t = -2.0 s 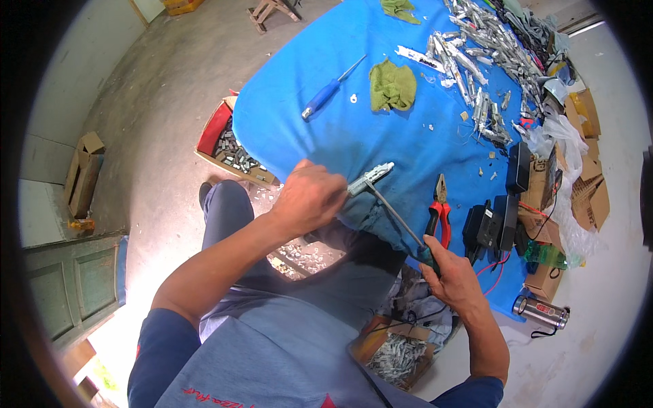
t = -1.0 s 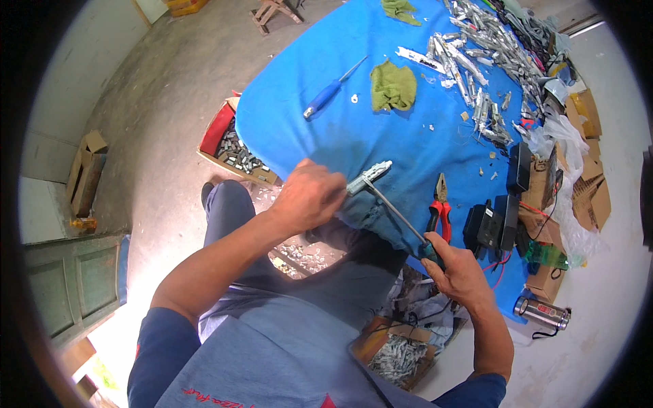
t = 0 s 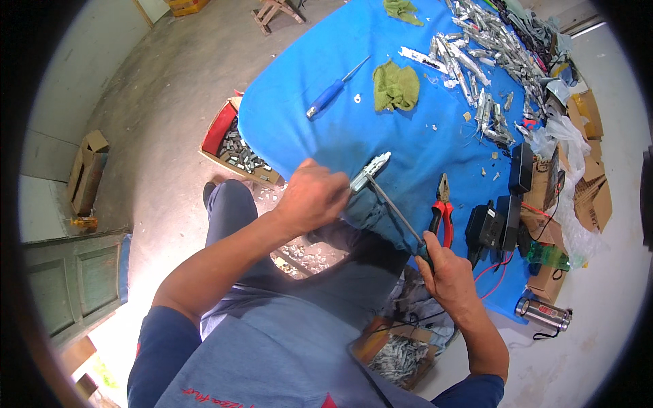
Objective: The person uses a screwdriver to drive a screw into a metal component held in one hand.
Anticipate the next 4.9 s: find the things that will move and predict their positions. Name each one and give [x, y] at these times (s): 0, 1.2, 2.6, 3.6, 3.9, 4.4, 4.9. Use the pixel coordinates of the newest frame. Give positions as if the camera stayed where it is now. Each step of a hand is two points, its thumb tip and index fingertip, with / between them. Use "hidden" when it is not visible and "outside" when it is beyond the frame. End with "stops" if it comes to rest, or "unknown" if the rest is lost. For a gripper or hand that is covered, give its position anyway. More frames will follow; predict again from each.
long screwdriver with teal handle: [410, 228] [402, 226] [398, 245] [398, 244] [451, 217] [412, 144] [416, 152]
left hand: [344, 193]/[341, 190] [345, 190]/[340, 187] [353, 191]/[345, 192] [356, 198]/[346, 200] [356, 199]/[345, 202] [361, 210]/[347, 206] [360, 210]/[347, 205]
right hand: [420, 263]/[428, 236] [411, 261]/[414, 242] [413, 260]/[389, 258] [392, 271]/[401, 256] [408, 255]/[424, 247] [380, 178]/[392, 177] [383, 186]/[394, 175]

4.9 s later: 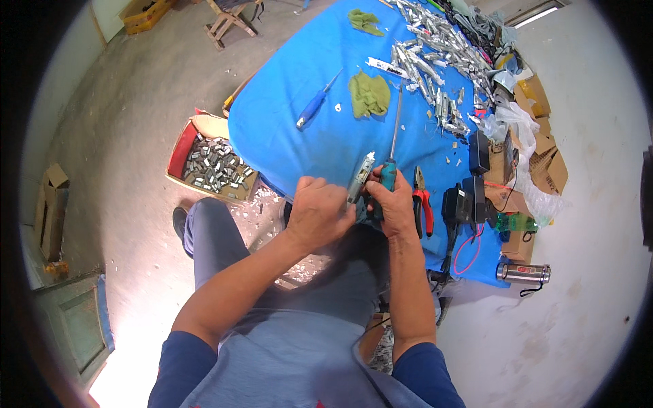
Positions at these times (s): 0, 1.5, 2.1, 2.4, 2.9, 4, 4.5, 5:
long screwdriver with teal handle: [393, 150] [363, 141] [341, 128] [318, 140] [313, 158] [374, 144] [389, 170] [392, 180]
slim silver-white metal component: [360, 178] [347, 176] [354, 169] [334, 165] [326, 186] [324, 201] [333, 214] [337, 220]
left hand: [352, 207]/[341, 205] [352, 211]/[338, 207] [322, 163]/[311, 170] [321, 151]/[308, 149] [316, 183]/[298, 179] [320, 203]/[312, 221] [335, 225]/[324, 234] [329, 233]/[321, 242]
right hand: [369, 183]/[374, 172] [348, 181]/[356, 172] [364, 179]/[367, 161] [348, 175]/[346, 154] [345, 195]/[341, 171] [366, 180]/[372, 170] [362, 195]/[361, 194] [363, 214]/[362, 196]

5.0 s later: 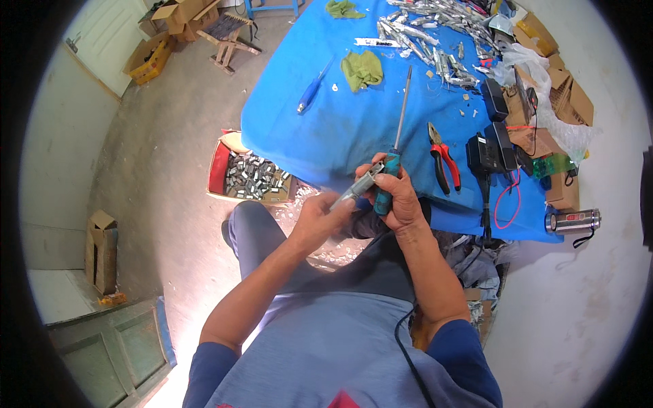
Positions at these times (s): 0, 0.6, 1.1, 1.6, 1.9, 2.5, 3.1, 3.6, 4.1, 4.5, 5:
long screwdriver with teal handle: [398, 138] [406, 137] [411, 164] [410, 213] [411, 218] [403, 221] [403, 222] [403, 219] [408, 213] [401, 197] [410, 211]
slim silver-white metal component: [356, 188] [357, 198] [349, 169] [352, 166] stops
left hand: [350, 201]/[348, 213] [357, 208]/[352, 209] [352, 177]/[343, 183] stops
right hand: [378, 175]/[375, 160] [383, 181]/[381, 167] [427, 198]/[428, 183] [434, 248]/[432, 227] [434, 248]/[431, 229] [425, 248]/[422, 231] [425, 249]/[422, 233] [426, 252]/[424, 234] [432, 242]/[429, 223] [431, 221]/[424, 209] [437, 239]/[432, 223]

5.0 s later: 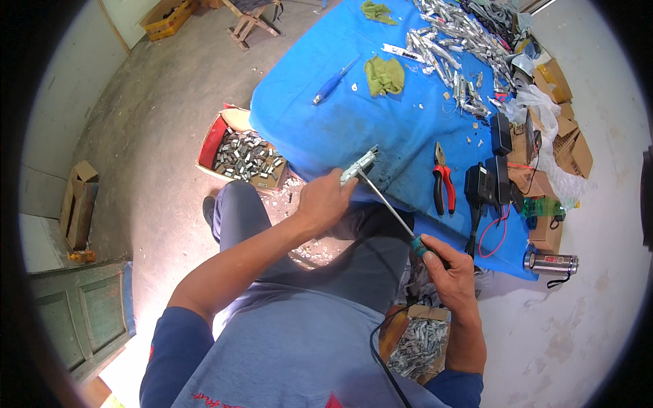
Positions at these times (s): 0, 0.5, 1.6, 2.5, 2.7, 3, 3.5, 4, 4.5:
long screwdriver with teal handle: [405, 225] [406, 218] [388, 228] [390, 224] [390, 226] [394, 222] stops
left hand: [355, 180]/[341, 183] [355, 180]/[338, 184] [351, 180]/[335, 183] [351, 179]/[335, 185] [352, 179]/[335, 186] [352, 181]/[336, 186] [355, 179]/[340, 187] [357, 170]/[342, 195] [352, 166]/[348, 192]
right hand: [426, 257]/[423, 241] [427, 249]/[425, 229] [406, 255]/[402, 234] [401, 252]/[399, 231] [404, 249]/[399, 231] [409, 245]/[404, 228] [413, 239]/[406, 223] stops

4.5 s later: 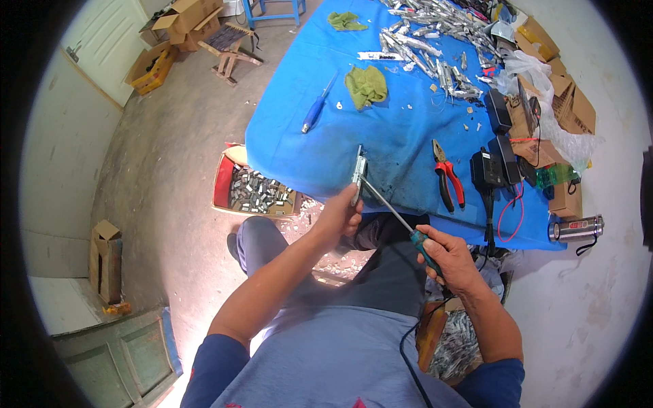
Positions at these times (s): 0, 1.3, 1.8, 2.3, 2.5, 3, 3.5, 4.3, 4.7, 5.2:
right hand: [426, 241]/[418, 229] [424, 248]/[421, 227] [420, 247]/[412, 233] [416, 251]/[413, 230] [418, 250]/[414, 228] [419, 248]/[415, 230] [422, 240]/[413, 226] [425, 237]/[416, 227] stops

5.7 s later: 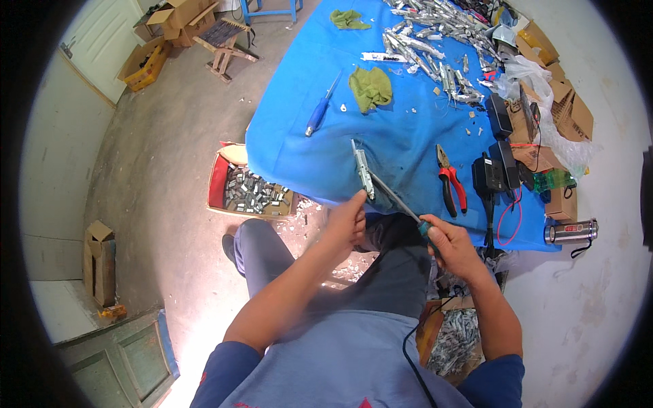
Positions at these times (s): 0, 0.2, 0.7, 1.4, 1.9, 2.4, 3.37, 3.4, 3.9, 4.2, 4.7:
long screwdriver with teal handle: [414, 215] [424, 214] [410, 154] [361, 137] [388, 134] [435, 216] [440, 214] [440, 214] [437, 216] [441, 211] [435, 210]
slim silver-white metal component: [363, 171] [373, 171] [373, 171] [375, 167] [378, 171] [378, 173] [381, 175] [381, 175] [381, 175] [381, 173] [377, 171]
left hand: [362, 189]/[353, 214] [344, 185]/[335, 209] [347, 140]/[342, 158] [352, 153]/[336, 159] [358, 183]/[350, 176] [365, 189]/[356, 185] unknown
right hand: [431, 229]/[422, 220] [445, 222]/[433, 217] [399, 197]/[410, 183] [394, 177]/[397, 158] [407, 174]/[410, 154] [460, 248]/[458, 227] [467, 240]/[463, 221] [467, 241]/[463, 222] [464, 244]/[461, 226] [467, 235]/[461, 218] [466, 221]/[452, 217]

